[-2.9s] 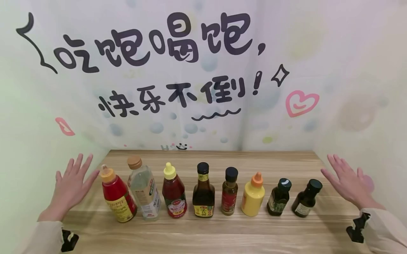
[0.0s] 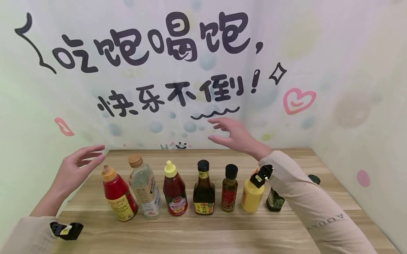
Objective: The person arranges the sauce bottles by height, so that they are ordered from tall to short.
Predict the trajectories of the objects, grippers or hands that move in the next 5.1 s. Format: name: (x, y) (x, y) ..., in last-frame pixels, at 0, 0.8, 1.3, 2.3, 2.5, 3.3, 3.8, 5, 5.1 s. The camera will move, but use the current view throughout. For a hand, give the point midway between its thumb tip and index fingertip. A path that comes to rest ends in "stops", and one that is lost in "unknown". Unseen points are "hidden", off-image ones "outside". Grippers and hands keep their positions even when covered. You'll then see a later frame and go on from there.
left hand: (104, 152) (112, 159) (109, 164) (111, 169) (112, 169) (116, 173) stops
right hand: (208, 129) (167, 130) (148, 142) (130, 159) (130, 160) (130, 163) stops

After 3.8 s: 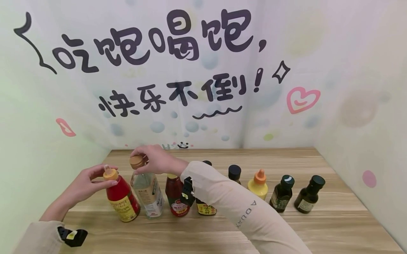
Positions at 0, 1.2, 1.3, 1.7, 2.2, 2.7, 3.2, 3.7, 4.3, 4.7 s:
clear vinegar bottle with tan cap: (147, 189) (147, 189) (146, 189) (146, 189) (145, 178) (148, 165) (151, 155) (153, 156) stops
right hand: (132, 166) (132, 166) (132, 166) (131, 167) (131, 156) (135, 141) (139, 131) (144, 134) (148, 139) (147, 138)

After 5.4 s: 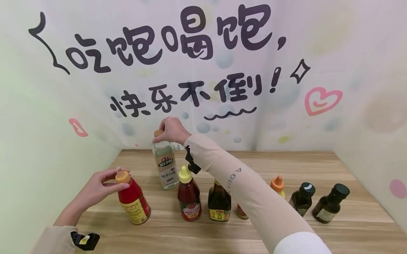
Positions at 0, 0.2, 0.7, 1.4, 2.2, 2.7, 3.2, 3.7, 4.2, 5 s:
right hand: (157, 138) (156, 138) (154, 139) (155, 138) (156, 139) (156, 139) (156, 138) (157, 137) (165, 125) (185, 129)

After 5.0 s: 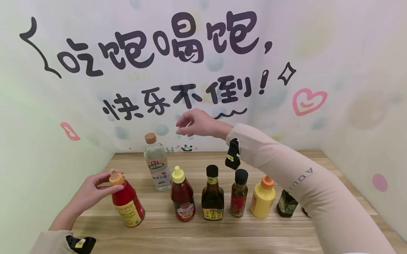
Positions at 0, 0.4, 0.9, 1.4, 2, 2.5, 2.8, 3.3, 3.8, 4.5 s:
red squeeze bottle with orange cap: (127, 200) (127, 200) (127, 200) (127, 200) (127, 200) (127, 199) (127, 199) (129, 194) (137, 184) (154, 174)
left hand: (123, 179) (123, 179) (122, 179) (123, 179) (123, 178) (124, 177) (123, 176) (124, 173) (131, 163) (150, 153)
right hand: (177, 130) (189, 142) (200, 147) (205, 159) (207, 173) stops

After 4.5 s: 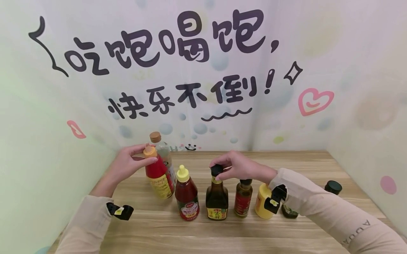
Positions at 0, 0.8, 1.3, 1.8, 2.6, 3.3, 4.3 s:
red squeeze bottle with orange cap: (159, 173) (176, 163) (183, 160) (187, 159) (187, 161) stops
left hand: (155, 152) (177, 144) (184, 140) (188, 140) (189, 143) (189, 146) (190, 146)

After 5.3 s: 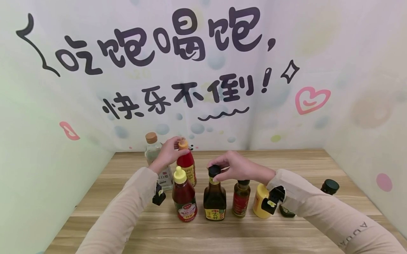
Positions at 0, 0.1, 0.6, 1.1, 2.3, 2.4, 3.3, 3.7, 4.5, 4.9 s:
left hand: (186, 144) (186, 144) (184, 140) (176, 140) (178, 165) (180, 167) (185, 178) stops

